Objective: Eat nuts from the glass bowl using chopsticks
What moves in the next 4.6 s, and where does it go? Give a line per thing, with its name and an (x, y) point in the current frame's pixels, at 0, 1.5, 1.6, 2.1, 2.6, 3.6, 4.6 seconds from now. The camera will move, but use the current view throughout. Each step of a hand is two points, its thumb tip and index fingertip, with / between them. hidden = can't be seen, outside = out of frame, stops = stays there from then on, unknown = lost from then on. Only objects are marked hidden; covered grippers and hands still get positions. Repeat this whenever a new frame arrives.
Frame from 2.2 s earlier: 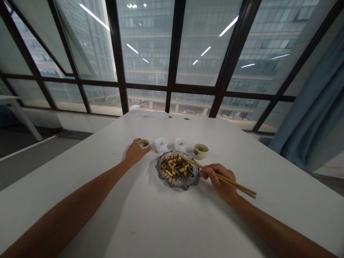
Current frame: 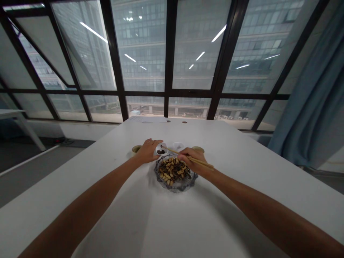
pair of wooden chopsticks: (188, 158) (211, 166) (211, 167) (210, 167) (210, 167) (215, 169) (182, 153)
green ceramic cup: (136, 150) (140, 150) (139, 150) (139, 150) (139, 150) (141, 151) (146, 154)
left hand: (159, 156)/(164, 142) (146, 150)/(138, 143) (146, 151)/(137, 143) (145, 151)/(138, 144) (145, 152)/(138, 145) (147, 155)/(140, 144) (151, 159)/(148, 147)
right hand: (177, 153)/(178, 157) (207, 156)/(207, 164) (208, 158)/(207, 165) (208, 156)/(208, 165) (207, 156)/(206, 166) (212, 157)/(206, 167) (177, 142)/(173, 153)

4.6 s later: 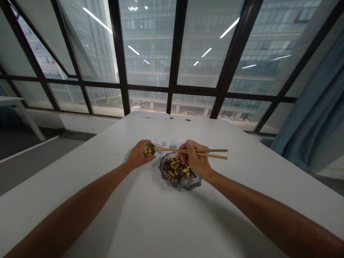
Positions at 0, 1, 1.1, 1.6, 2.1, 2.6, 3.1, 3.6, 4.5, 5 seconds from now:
pair of wooden chopsticks: (191, 151) (215, 168) (216, 170) (218, 178) (225, 158) (220, 159) (222, 162) (225, 154) (228, 153) (225, 156)
green ceramic cup: (149, 150) (147, 148) (147, 148) (147, 148) (148, 148) (146, 147) (146, 148) (141, 146) stops
left hand: (155, 156)/(152, 143) (154, 153)/(148, 142) (154, 153)/(148, 142) (154, 153)/(148, 142) (154, 153)/(148, 142) (152, 150)/(146, 142) (152, 149)/(150, 136) (175, 147)/(170, 135) (180, 149)/(181, 136) (165, 149)/(167, 134)
right hand: (187, 140)/(180, 151) (200, 163)/(208, 172) (199, 166)/(206, 173) (199, 172)/(205, 178) (213, 148)/(210, 159) (216, 149)/(210, 157) (214, 151)/(208, 159) (224, 144)/(216, 152) (229, 143)/(219, 151) (224, 145)/(214, 153)

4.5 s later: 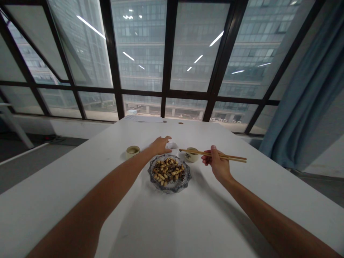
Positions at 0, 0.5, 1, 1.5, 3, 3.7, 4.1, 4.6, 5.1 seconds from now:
pair of wooden chopsticks: (212, 155) (209, 158) (175, 150) (200, 161) (203, 165) (201, 166) (202, 165) (202, 169) (204, 169)
left hand: (170, 152)/(172, 139) (156, 152)/(158, 138) (156, 154)/(161, 139) (156, 149)/(155, 138) (140, 152)/(134, 143) (140, 151)/(134, 144) (140, 152)/(134, 144) (140, 151)/(134, 144) (141, 152)/(131, 144)
right hand: (212, 145)/(205, 153) (208, 147)/(200, 154) (164, 147)/(165, 152) (188, 153)/(190, 166) (190, 159)/(192, 169) (189, 157)/(189, 168) (199, 154)/(199, 163) (201, 159)/(196, 166) (202, 159)/(196, 166)

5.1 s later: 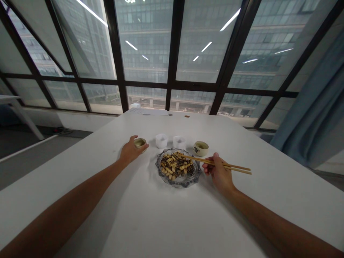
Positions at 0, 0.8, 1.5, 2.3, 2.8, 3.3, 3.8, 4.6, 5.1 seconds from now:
pair of wooden chopsticks: (216, 164) (213, 176) (217, 161) (223, 158) (214, 144) (209, 150) (218, 149) (220, 148) (215, 151)
left hand: (147, 144)/(137, 137) (147, 145)/(140, 137) (163, 144)/(160, 131) (179, 146)/(181, 133) (180, 147)/(184, 133) (168, 141)/(167, 134) (145, 144)/(142, 136) (146, 145)/(138, 136) (146, 145)/(138, 136)
right hand: (215, 153)/(207, 160) (204, 171)/(199, 172) (222, 149)/(212, 158) (224, 149)/(214, 154) (206, 135)/(204, 143) (190, 152)/(202, 160) (206, 140)/(204, 152) (214, 137)/(209, 149) (212, 139)/(208, 150)

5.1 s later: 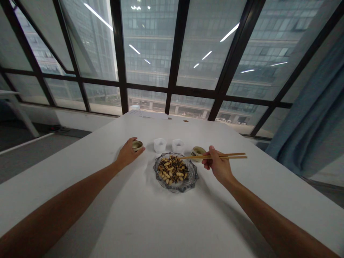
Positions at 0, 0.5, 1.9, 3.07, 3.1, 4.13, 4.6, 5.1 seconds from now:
pair of wooden chopsticks: (212, 157) (209, 175) (217, 153) (212, 161) (211, 162) (212, 159) (212, 159) (209, 165)
left hand: (143, 148)/(137, 139) (144, 149)/(138, 139) (178, 148)/(176, 135) (179, 148)/(178, 136) (179, 148)/(178, 136) (144, 149)/(143, 144) stops
right hand: (209, 145)/(205, 156) (195, 167)/(199, 179) (218, 141)/(211, 151) (202, 150)/(201, 165) (199, 152)/(199, 167) (199, 152)/(198, 164) (200, 151)/(197, 161) (194, 160)/(198, 171)

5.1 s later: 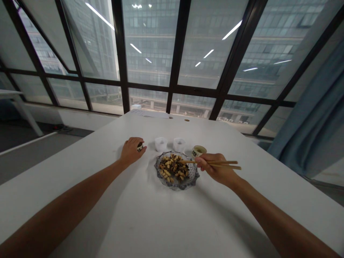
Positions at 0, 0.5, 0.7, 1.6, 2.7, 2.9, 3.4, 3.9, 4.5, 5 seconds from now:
pair of wooden chopsticks: (210, 163) (214, 151) (215, 152) (218, 156) (217, 151) (211, 154) (187, 144) (200, 160) (209, 159) (206, 160)
green ceramic cup: (140, 147) (140, 147) (138, 145) (139, 145) (132, 146) (132, 146) (132, 146) (132, 146) (134, 143) (135, 144)
left hand: (145, 147)/(144, 143) (145, 147)/(144, 143) (144, 145)/(140, 138) (146, 147)/(141, 138) (163, 146)/(161, 132) (163, 147)/(165, 132) (165, 148)/(167, 134) (159, 145)/(158, 137) (141, 142)/(137, 138) (141, 143)/(137, 139)
right hand: (195, 158)/(198, 169) (213, 140)/(207, 150) (212, 141)/(206, 151) (212, 145)/(203, 155) (214, 140)/(207, 150) (208, 144)/(199, 151) (181, 138)/(179, 146) (187, 155)/(191, 166) (198, 151)/(197, 164) (194, 152)/(193, 163)

